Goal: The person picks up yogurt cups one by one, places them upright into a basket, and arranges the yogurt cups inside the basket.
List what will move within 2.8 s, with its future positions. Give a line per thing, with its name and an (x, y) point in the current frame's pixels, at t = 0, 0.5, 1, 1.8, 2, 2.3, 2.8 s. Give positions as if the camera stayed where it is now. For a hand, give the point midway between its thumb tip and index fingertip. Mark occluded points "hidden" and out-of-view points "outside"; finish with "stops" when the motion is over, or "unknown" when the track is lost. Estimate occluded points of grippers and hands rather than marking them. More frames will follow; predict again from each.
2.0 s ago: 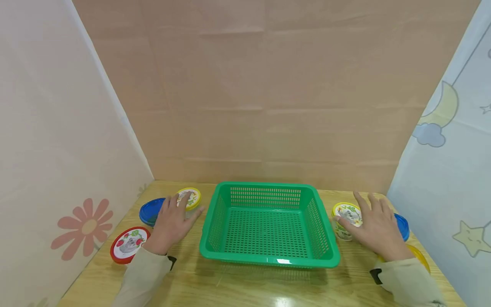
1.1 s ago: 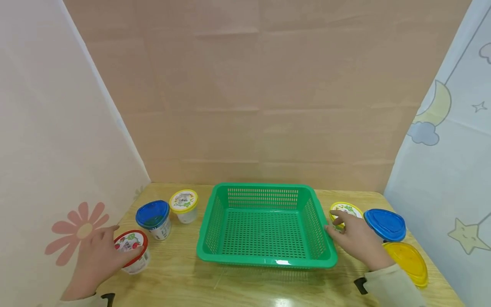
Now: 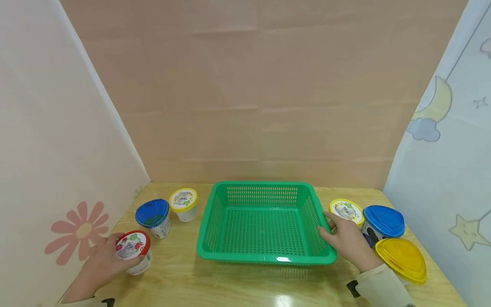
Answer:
red-lidded yogurt cup: (135, 250) (141, 248) (154, 236) (192, 201) (203, 196) (218, 192) (231, 193)
left hand: (132, 249) (140, 246) (155, 234) (193, 201) (206, 193) (223, 190) (235, 189)

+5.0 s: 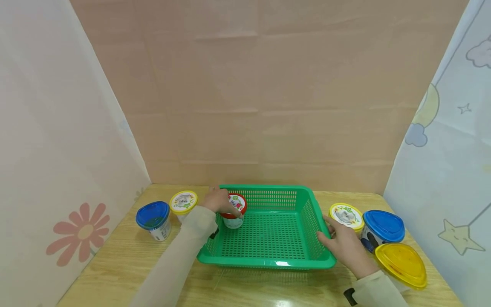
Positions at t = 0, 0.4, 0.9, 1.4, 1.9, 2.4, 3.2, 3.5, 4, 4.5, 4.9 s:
left hand: (238, 209) (238, 201) (226, 186) (199, 189) (165, 200) (157, 210) (152, 216) (150, 215) stops

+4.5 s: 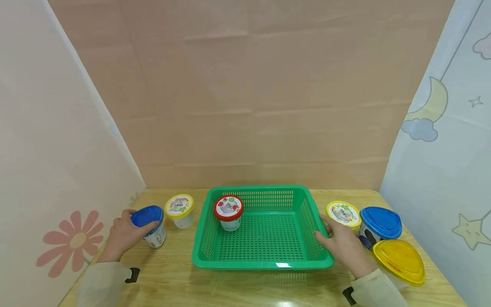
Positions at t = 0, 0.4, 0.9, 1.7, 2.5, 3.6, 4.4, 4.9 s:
blue-lidded yogurt cup: (150, 225) (150, 222) (152, 221) (163, 217) (181, 210) (214, 215) (218, 228) (221, 234)
left hand: (144, 218) (145, 216) (149, 214) (158, 211) (178, 203) (213, 208) (218, 223) (222, 230)

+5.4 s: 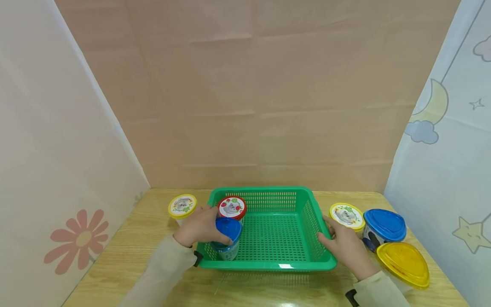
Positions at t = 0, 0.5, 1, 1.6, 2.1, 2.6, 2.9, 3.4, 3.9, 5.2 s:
left hand: (230, 232) (231, 235) (230, 232) (231, 232) (231, 230) (218, 212) (195, 199) (185, 202) (184, 207) (183, 208)

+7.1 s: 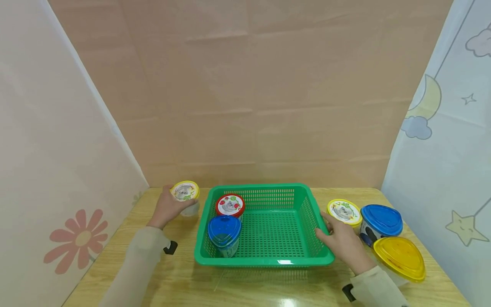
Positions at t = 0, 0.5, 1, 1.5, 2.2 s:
yellow-lidded yogurt cup: (186, 197) (195, 186) (203, 179) (211, 174) (235, 175)
left hand: (186, 194) (195, 184) (203, 177) (211, 172) (238, 171)

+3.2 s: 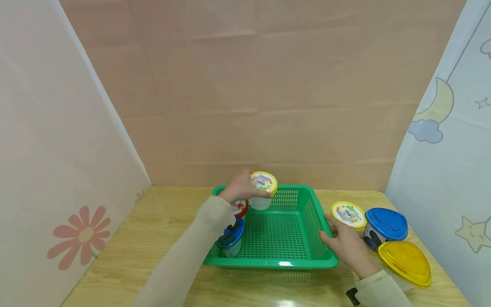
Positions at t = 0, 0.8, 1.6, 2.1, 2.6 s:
yellow-lidded yogurt cup: (262, 189) (263, 199) (264, 205) (264, 210) (265, 211)
left hand: (267, 185) (269, 194) (267, 201) (269, 208) (270, 210)

